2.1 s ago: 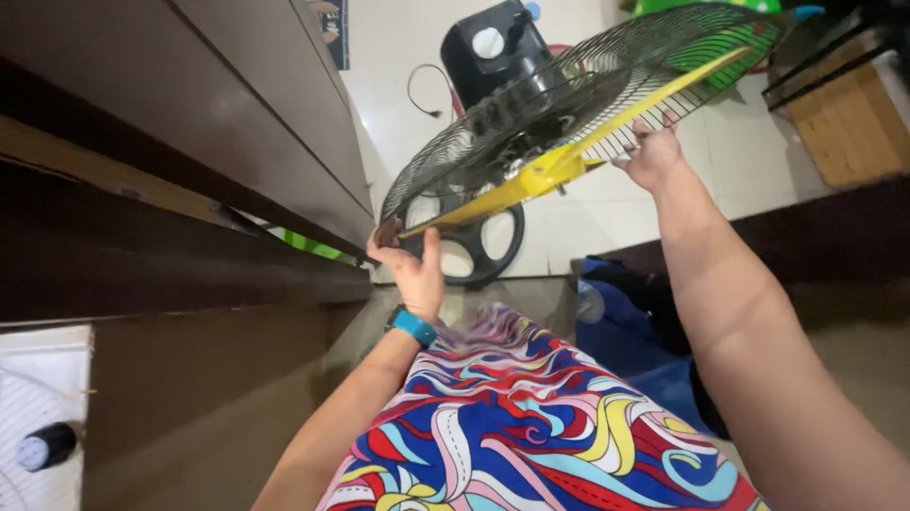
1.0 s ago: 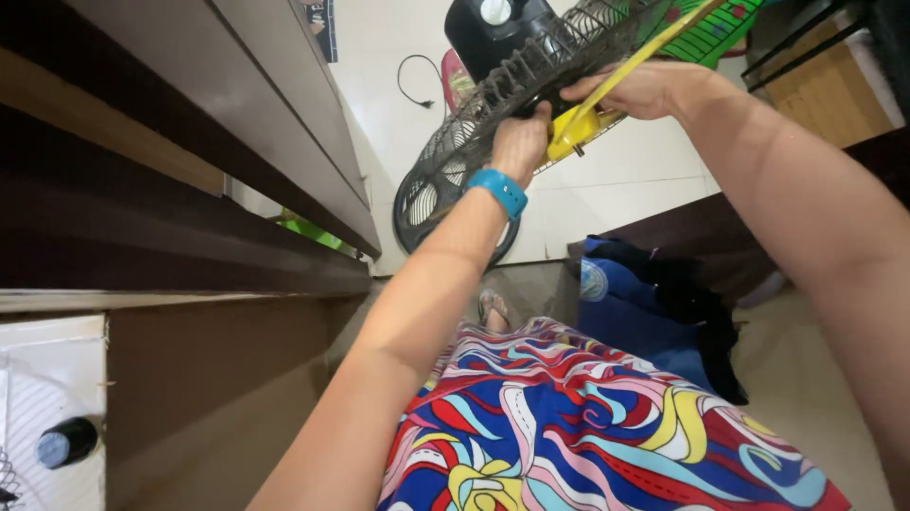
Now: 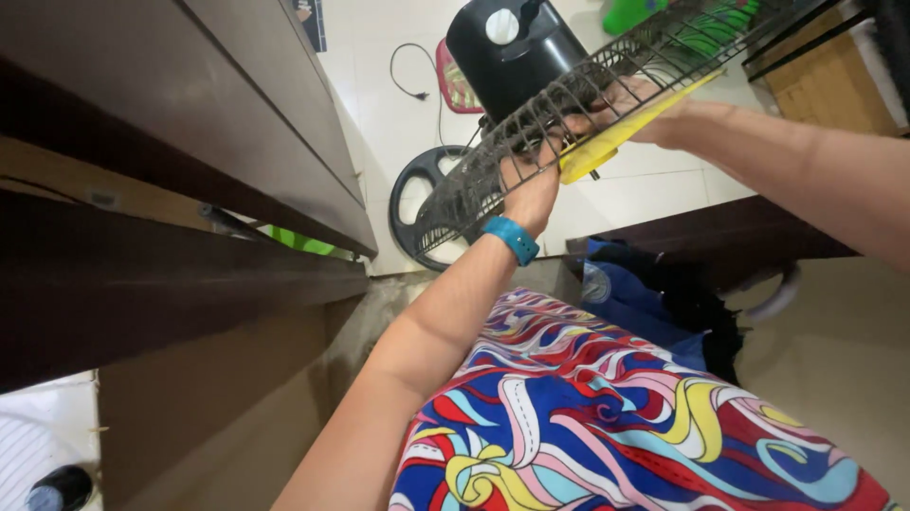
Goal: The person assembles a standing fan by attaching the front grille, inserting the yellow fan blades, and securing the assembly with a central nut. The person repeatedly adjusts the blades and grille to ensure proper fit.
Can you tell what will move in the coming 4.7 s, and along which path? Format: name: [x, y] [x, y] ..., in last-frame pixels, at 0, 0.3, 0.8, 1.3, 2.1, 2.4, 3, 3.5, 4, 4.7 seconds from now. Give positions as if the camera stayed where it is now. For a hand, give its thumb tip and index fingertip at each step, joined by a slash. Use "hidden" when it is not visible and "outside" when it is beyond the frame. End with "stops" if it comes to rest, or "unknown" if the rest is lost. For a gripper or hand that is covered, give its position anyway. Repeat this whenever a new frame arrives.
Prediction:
black standing fan with wire grille: [555, 102] [563, 109] [559, 116] [563, 121] [562, 128] [538, 122] [540, 110] [553, 111] stops
yellow fan blade: [589, 156] [596, 163] [587, 168] [601, 167] [597, 173] [570, 176] [568, 173] [582, 165] [576, 165] [568, 172]
left hand: [556, 132]/[554, 139] [559, 147]/[565, 135] [555, 147]/[552, 132] [533, 131]/[558, 130] [545, 162]/[556, 143] [544, 168]/[527, 154] [537, 157]/[546, 155] [544, 133]/[551, 124] [538, 130]/[550, 138] [526, 170]/[532, 172]
right hand: [567, 133]/[564, 122] [587, 126]/[575, 122] [594, 103]/[588, 94] [610, 122]/[608, 128] [588, 133]/[601, 126] [577, 142]/[587, 139] [560, 151]/[575, 144] [580, 131]/[561, 125] [570, 112]/[564, 107] [625, 176]/[655, 155]

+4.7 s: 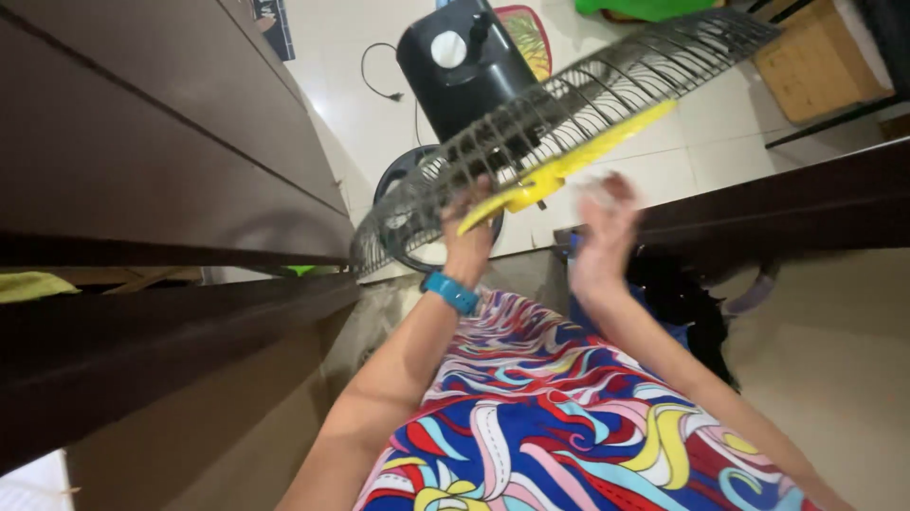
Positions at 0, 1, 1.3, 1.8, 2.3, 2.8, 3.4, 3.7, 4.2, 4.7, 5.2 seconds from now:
black standing fan with wire grille: [509, 128] [537, 129] [556, 119] [558, 100] [554, 96] [521, 89] [521, 88] [526, 94] [532, 98] [546, 95] [546, 99]
yellow fan blade: [533, 186] [566, 178] [582, 174] [565, 155] [586, 146] [555, 128] [553, 129] [555, 142] [564, 142] [573, 145] [559, 159]
left hand: [489, 188]/[497, 187] [469, 238]/[471, 207] [482, 252]/[496, 246] [446, 164]/[470, 108] [480, 188]/[487, 119] [483, 178]/[487, 104] [481, 172]/[487, 102] [479, 174]/[487, 117] [491, 164]/[498, 111] [491, 177]/[495, 123] [508, 171]/[510, 124]
right hand: [586, 194]/[617, 168] [538, 195]/[594, 164] [581, 169]/[584, 157] [599, 144]/[551, 137] [581, 144]/[608, 128] [540, 106]/[572, 101] [528, 117]/[524, 93] [532, 122]/[539, 92] [533, 130]/[543, 116] [536, 130]/[544, 122] [559, 130]/[542, 126]

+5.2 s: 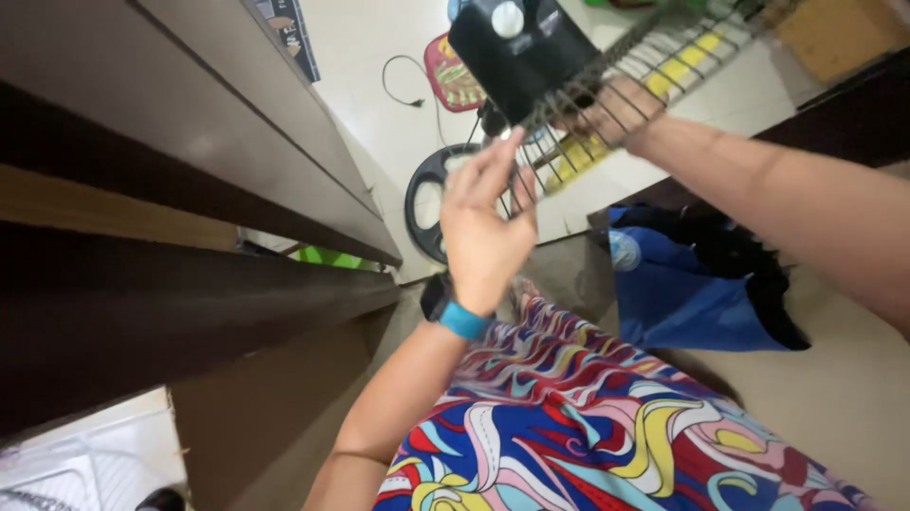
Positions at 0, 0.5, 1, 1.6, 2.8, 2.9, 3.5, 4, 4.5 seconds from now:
black standing fan with wire grille: [562, 94] [546, 97] [554, 89] [563, 117] [539, 150] [547, 150] [557, 179] stops
yellow fan blade: [586, 150] [576, 140] [587, 125] [576, 166] [570, 204] [578, 204] [595, 226] [583, 227] [583, 234]
left hand: [525, 175]/[520, 129] [517, 174]/[503, 129] [512, 175]/[501, 132] [469, 221]/[452, 203] [542, 197]/[543, 178] [543, 207]/[549, 181] [562, 235]/[555, 220] [541, 218]/[534, 213] [544, 205]/[537, 206]
right hand: [582, 121]/[565, 120] [552, 118]/[548, 98] [529, 122]/[531, 83] [584, 148]/[561, 124] [577, 165]/[566, 171] [582, 165]/[565, 173] [588, 187]/[575, 180] [593, 183]/[581, 179] [578, 189]/[575, 192]

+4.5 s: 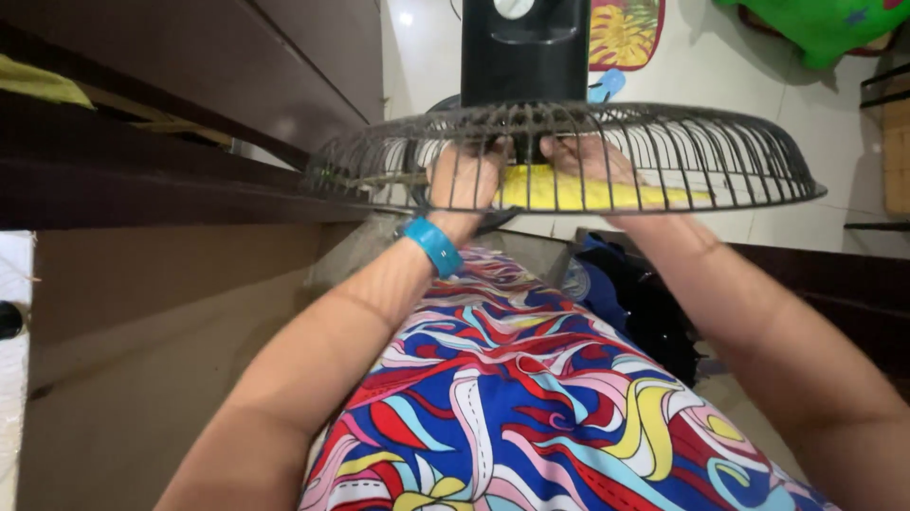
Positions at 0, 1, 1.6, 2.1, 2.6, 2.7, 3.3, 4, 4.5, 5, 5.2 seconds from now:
black standing fan with wire grille: [529, 121] [543, 116] [536, 126] [537, 120] [540, 97] [546, 99] [555, 107] [546, 111] [535, 104] [535, 121] [533, 122]
yellow fan blade: [532, 187] [552, 182] [543, 192] [544, 184] [549, 159] [556, 162] [567, 170] [561, 174] [546, 171] [543, 189] [538, 192]
left hand: [508, 141]/[502, 141] [511, 160]/[507, 157] [516, 143]/[513, 144] [518, 155]/[523, 147] [491, 128]/[507, 112] [482, 117]/[511, 115] [503, 133]/[516, 127] [496, 157]/[521, 122] [521, 146]/[520, 135] [512, 158]/[514, 147] [516, 150]/[505, 140]
right hand: [547, 137]/[543, 142] [564, 143]/[567, 131] [561, 146]/[567, 147] [568, 129]/[584, 137] [584, 126]/[579, 111] [589, 114]/[587, 97] [591, 117]/[588, 102] [574, 128]/[575, 109] [594, 130]/[574, 133] [574, 150]/[565, 134] [568, 151]/[567, 140]

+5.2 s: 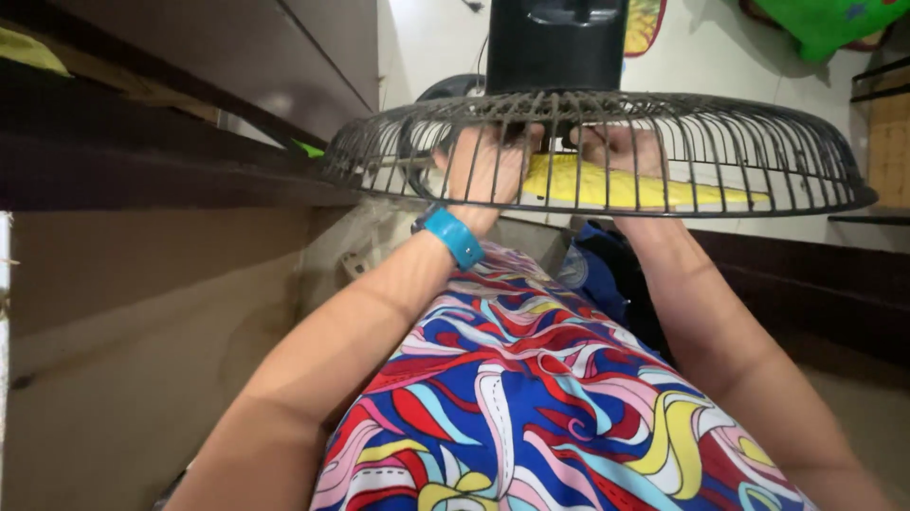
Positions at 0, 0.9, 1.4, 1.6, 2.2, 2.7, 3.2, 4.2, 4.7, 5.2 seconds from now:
black standing fan with wire grille: [557, 108] [557, 101] [554, 100] [551, 101] [546, 51] [541, 38] [584, 35] [576, 18] outside outside
yellow fan blade: [557, 180] [559, 169] [555, 175] [549, 178] [531, 122] [532, 119] [575, 113] [554, 105] [556, 94] [560, 105]
left hand: [539, 136]/[526, 125] [539, 127]/[535, 125] [535, 124]/[528, 132] [528, 125]/[529, 128] [475, 133]/[479, 120] [458, 133]/[466, 134] [546, 160]/[569, 129] [442, 32]/outside outside outside
right hand: [590, 139]/[589, 128] [582, 126]/[582, 124] [585, 134]/[581, 132] [587, 145]/[588, 126] [576, 177]/[569, 145] [605, 125]/[585, 114] [582, 106]/[562, 107] [603, 57]/[558, 57] [597, 48]/[580, 57] [619, 65]/[563, 64]

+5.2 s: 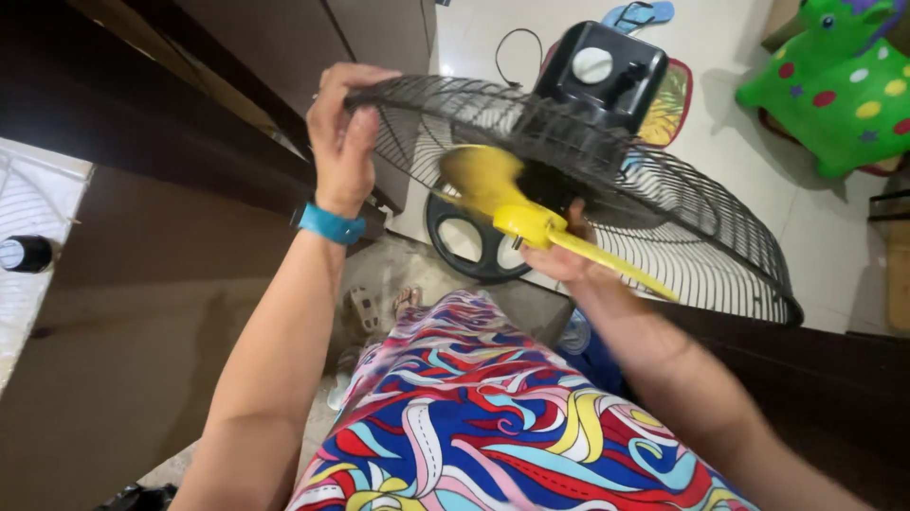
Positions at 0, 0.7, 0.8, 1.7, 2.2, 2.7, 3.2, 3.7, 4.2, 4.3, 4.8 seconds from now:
black standing fan with wire grille: [566, 156] [571, 124] [562, 114] [569, 134] [570, 131] [575, 133] [552, 129] [557, 132] [556, 126] [556, 122] [540, 118]
yellow fan blade: [528, 223] [526, 189] [522, 183] [514, 197] [516, 194] [531, 193] [519, 198] [517, 199] [526, 196] [528, 189] [514, 183]
left hand: [373, 114]/[387, 85] [562, 169]/[523, 124] [545, 179]/[518, 157] [527, 156]/[498, 155] [510, 142]/[493, 146] [523, 154]/[517, 158] [523, 157]/[518, 162] [528, 174]/[508, 158] [544, 169]/[524, 163] [548, 159]/[528, 169] [478, 206]/[477, 191]
right hand: [580, 200]/[534, 191] [526, 158]/[498, 145] [526, 160]/[502, 148] [547, 176]/[533, 172] [546, 190]/[541, 200] [559, 188]/[543, 189] [527, 173]/[503, 169] [531, 179]/[509, 169] [541, 199]/[528, 181] [545, 194]/[535, 177] [560, 202]/[549, 183]

